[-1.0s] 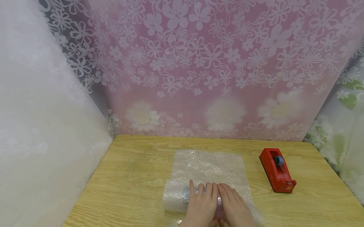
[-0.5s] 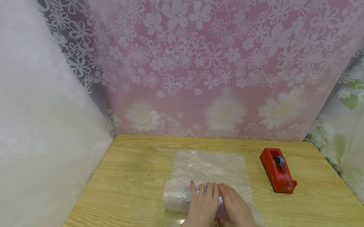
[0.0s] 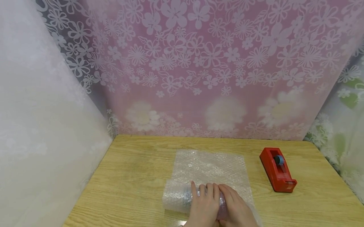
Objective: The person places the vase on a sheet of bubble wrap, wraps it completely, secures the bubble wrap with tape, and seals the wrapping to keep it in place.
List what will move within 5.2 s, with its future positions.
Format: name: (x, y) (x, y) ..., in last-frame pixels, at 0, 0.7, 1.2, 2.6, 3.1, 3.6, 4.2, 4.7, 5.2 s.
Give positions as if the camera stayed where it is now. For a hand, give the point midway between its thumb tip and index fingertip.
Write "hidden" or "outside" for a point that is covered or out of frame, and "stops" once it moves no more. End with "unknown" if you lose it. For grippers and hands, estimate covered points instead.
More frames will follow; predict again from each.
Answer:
blue and purple vase: (212, 199) (212, 199) (212, 201) (212, 204) (211, 206) stops
left hand: (221, 202) (221, 202) (220, 204) (221, 203) (220, 208) stops
right hand: (219, 203) (218, 203) (219, 204) (217, 205) (216, 207) (216, 208) stops

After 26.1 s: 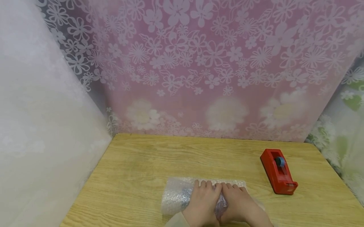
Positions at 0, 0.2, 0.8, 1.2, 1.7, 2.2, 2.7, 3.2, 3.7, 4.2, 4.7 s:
left hand: (223, 205) (224, 206) (224, 203) (222, 202) (220, 202) (218, 198) (219, 200) (221, 207) (222, 208) (221, 208) (220, 206)

